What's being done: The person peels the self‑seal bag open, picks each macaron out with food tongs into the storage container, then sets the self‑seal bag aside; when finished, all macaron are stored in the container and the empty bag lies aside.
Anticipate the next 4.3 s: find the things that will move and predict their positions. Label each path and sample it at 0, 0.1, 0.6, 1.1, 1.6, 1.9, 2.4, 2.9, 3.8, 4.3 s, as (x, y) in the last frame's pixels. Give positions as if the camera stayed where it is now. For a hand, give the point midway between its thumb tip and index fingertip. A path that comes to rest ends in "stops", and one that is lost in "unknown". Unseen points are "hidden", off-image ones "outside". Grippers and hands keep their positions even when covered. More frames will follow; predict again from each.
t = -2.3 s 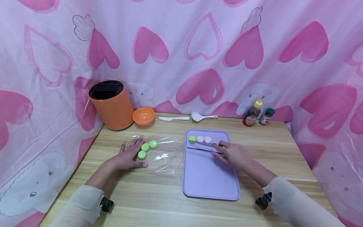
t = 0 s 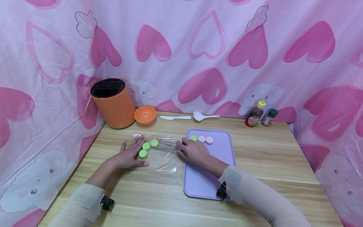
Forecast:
metal food tongs: (170, 146) (170, 146) (175, 145) (185, 147) (200, 147) (207, 150) (209, 152) (209, 152) (194, 154) (180, 154)
green macaron: (154, 143) (154, 143) (159, 143) (169, 143) (184, 143) (190, 145) (193, 147) stops
right hand: (177, 149) (177, 149) (181, 148) (192, 150) (208, 151) (215, 155) (217, 157) (218, 157) (201, 158) (187, 157)

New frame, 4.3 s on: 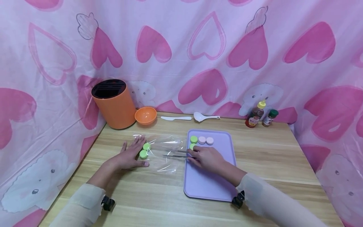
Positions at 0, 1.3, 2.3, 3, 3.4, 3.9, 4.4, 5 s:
metal food tongs: (180, 154) (162, 156) (161, 155) (162, 155) (162, 155) (168, 154) (177, 152) (198, 147)
green macaron: (143, 154) (143, 154) (143, 153) (145, 153) (145, 154) (151, 152) (160, 150) (181, 143)
right hand: (187, 157) (171, 159) (170, 159) (172, 160) (172, 160) (176, 159) (185, 156) (206, 152)

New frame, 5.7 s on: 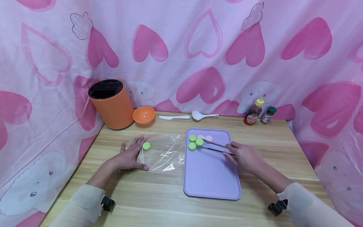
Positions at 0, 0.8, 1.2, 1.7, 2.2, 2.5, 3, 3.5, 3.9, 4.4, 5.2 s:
metal food tongs: (217, 148) (217, 152) (217, 151) (206, 150) (192, 153) (184, 153) (171, 152) (165, 149) (163, 148) (162, 148) (166, 147)
right hand: (226, 153) (225, 157) (226, 156) (215, 155) (200, 157) (192, 157) (180, 155) (175, 153) (173, 154) (169, 152) (172, 150)

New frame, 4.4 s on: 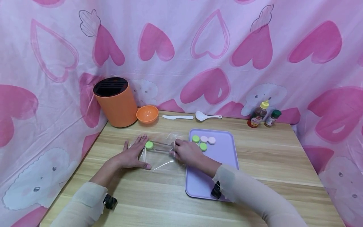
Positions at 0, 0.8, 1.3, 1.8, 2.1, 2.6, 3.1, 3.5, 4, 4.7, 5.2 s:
metal food tongs: (166, 148) (170, 147) (180, 146) (195, 145) (203, 146) (215, 146) (225, 150) (228, 151) (228, 154) (228, 154) (237, 151)
green macaron: (149, 145) (153, 144) (164, 143) (179, 142) (186, 141) (198, 140) (208, 143) (211, 144) (211, 147) stops
right hand: (172, 152) (176, 151) (186, 151) (202, 149) (210, 150) (222, 151) (232, 155) (235, 157) (236, 160) (237, 160) (245, 162)

